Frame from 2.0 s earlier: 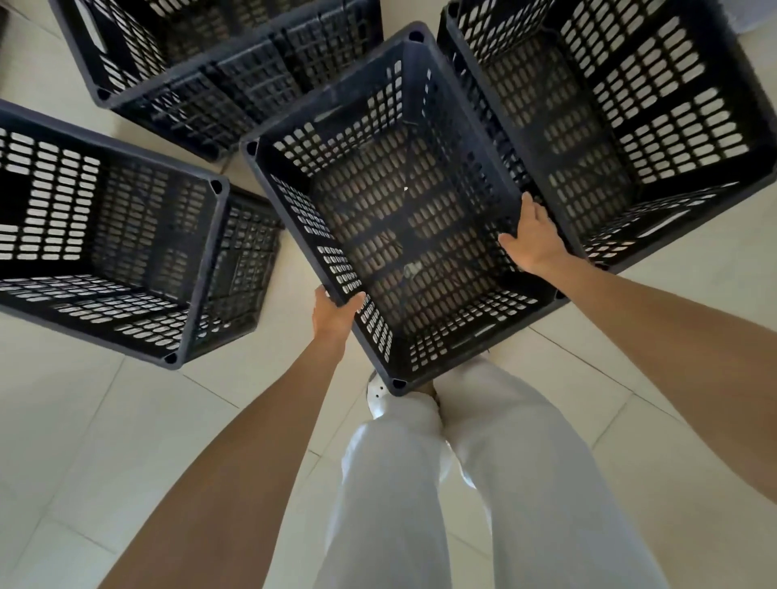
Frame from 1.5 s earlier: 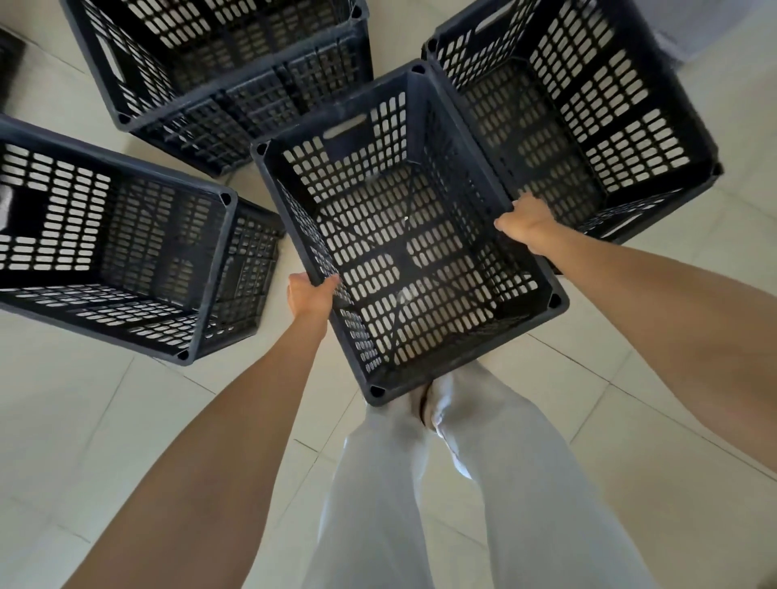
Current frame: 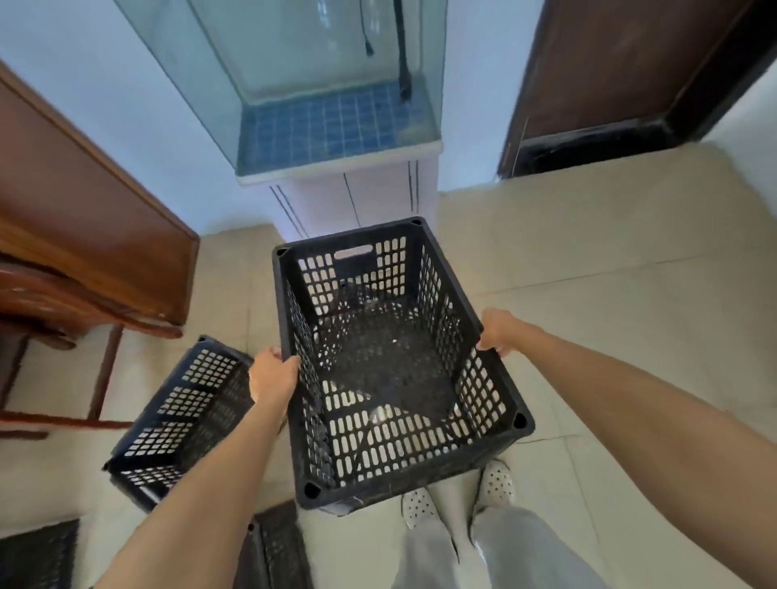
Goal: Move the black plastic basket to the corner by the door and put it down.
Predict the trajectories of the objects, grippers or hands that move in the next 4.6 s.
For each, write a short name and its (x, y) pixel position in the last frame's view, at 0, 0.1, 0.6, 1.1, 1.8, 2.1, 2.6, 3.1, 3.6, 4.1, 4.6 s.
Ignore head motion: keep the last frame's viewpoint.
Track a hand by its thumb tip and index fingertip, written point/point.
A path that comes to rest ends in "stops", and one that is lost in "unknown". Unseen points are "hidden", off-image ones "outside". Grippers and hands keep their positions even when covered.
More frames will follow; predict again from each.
black plastic basket: (391, 364) (420, 345) (607, 275) (769, 187) outside outside outside outside outside outside outside
left hand: (297, 357)/(288, 362) (329, 331)/(320, 337) (533, 222)/(521, 224) (705, 124)/(682, 129) outside outside outside outside outside (768, 227)/outside outside
right hand: (478, 346)/(481, 332) (508, 336)/(511, 323) (708, 286)/(718, 285) outside outside outside outside outside outside outside outside

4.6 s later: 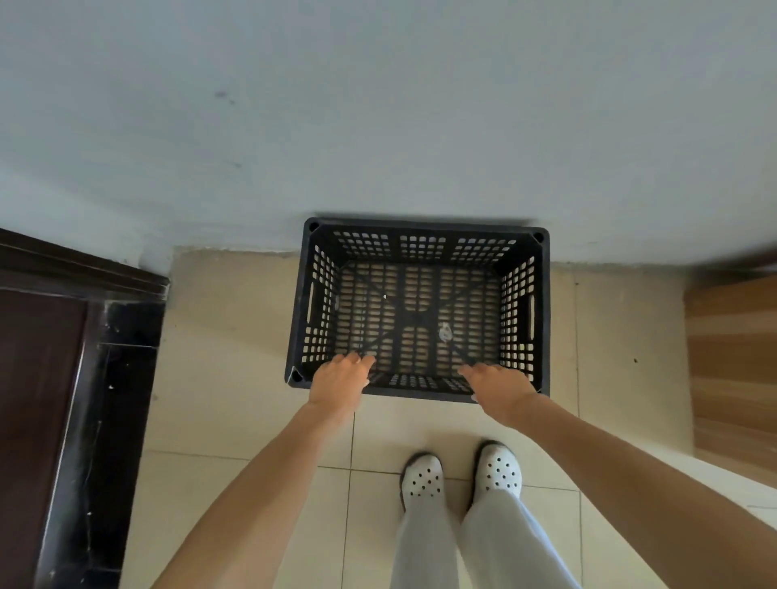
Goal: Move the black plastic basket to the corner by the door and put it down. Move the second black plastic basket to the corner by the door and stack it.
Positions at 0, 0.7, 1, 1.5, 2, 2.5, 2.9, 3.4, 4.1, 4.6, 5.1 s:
left hand: (364, 379)/(370, 354) outside unknown
right hand: (478, 389)/(464, 369) outside/(22, 520) unknown

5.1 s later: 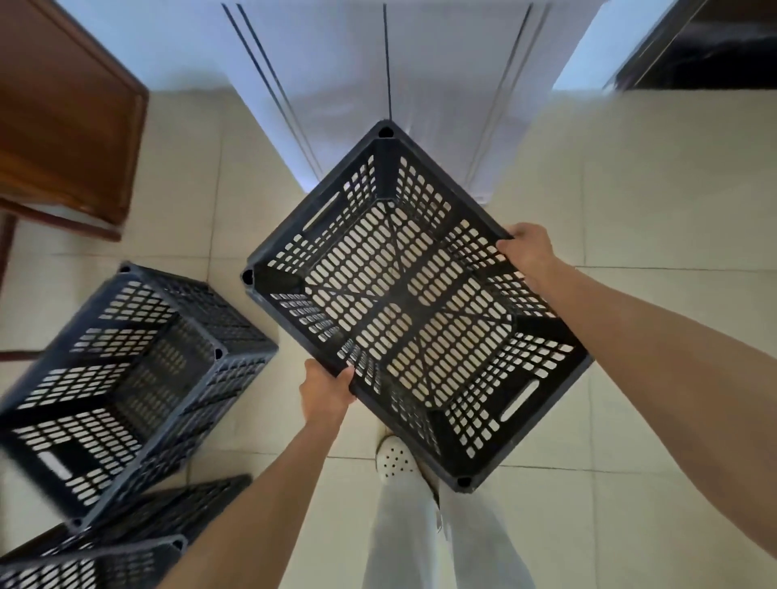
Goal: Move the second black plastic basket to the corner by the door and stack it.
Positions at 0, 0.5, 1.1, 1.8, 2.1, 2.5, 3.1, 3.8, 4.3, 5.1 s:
black plastic basket: (415, 306) (497, 315) outside outside outside outside outside outside outside outside
left hand: (348, 368)/(331, 364) (407, 361)/(384, 343) outside outside outside outside outside outside outside outside
right hand: (497, 244)/(497, 234) (717, 280)/(696, 271) outside outside outside outside outside outside outside outside

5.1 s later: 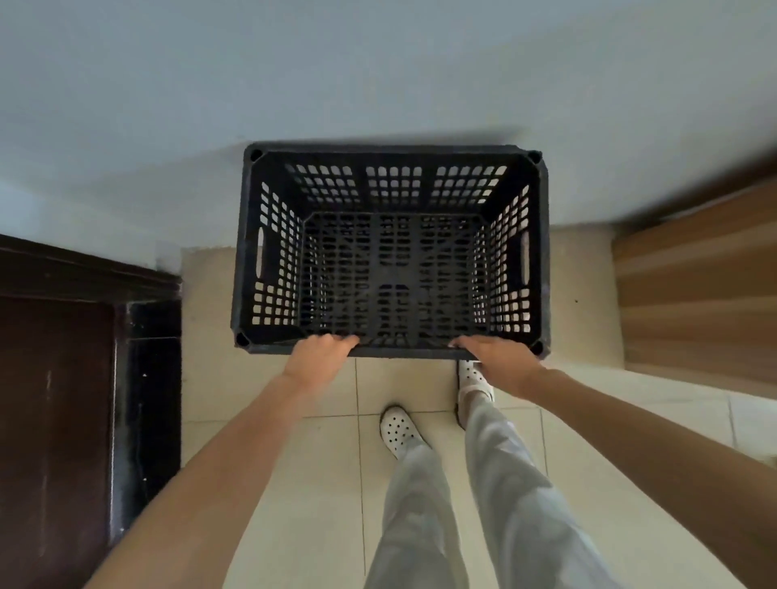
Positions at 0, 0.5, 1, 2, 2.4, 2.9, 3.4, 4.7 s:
left hand: (331, 351)/(353, 334) (371, 351)/(372, 327) (429, 341)/(419, 317) (467, 318)/(458, 288) (463, 318)/(455, 287) (442, 323)/(435, 293) (499, 272)/(496, 238) (284, 234)/(269, 189)
right hand: (481, 363)/(452, 339) (511, 332)/(469, 317) (500, 342)/(462, 323) (498, 330)/(477, 318) (497, 333)/(477, 320) (479, 341)/(460, 329) (505, 290)/(513, 250) (374, 199)/(358, 154)

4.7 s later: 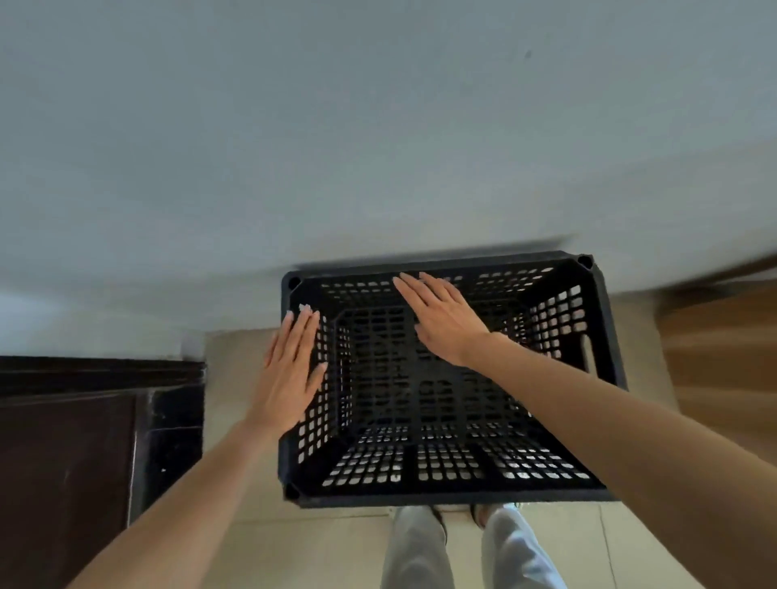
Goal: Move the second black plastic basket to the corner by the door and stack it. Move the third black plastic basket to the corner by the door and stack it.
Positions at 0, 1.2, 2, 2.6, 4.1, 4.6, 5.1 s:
left hand: (324, 361)/(308, 316) (319, 401)/(305, 353) outside unknown
right hand: (418, 321)/(400, 276) (432, 376)/(418, 346) outside unknown

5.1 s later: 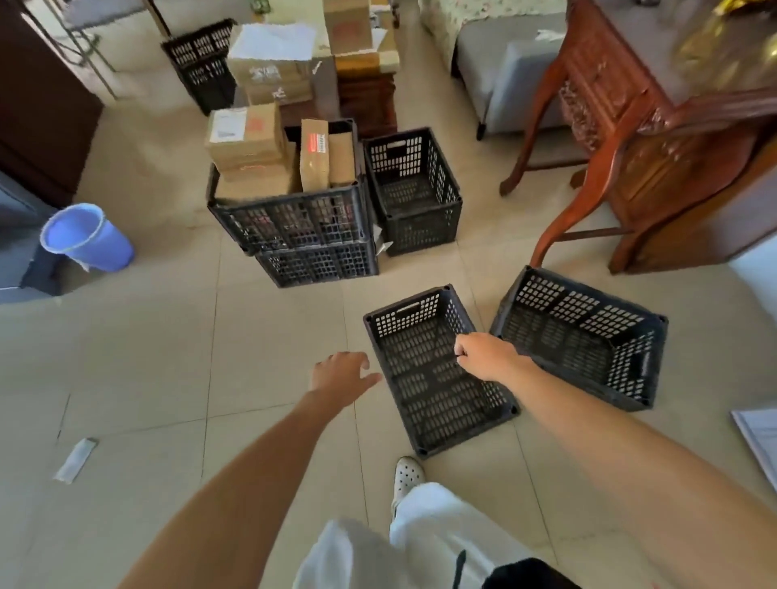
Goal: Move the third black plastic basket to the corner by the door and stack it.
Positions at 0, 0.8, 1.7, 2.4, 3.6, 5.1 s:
black plastic basket: (438, 369) (438, 369) (428, 383) (443, 342) outside hidden
left hand: (381, 371)/(368, 366) (391, 331)/(390, 330) (390, 359)/(378, 358) (399, 272)/(381, 270) outside unknown
right hand: (459, 354)/(458, 356) (468, 338)/(470, 335) (475, 338)/(487, 338) (527, 290)/(539, 293) outside unknown

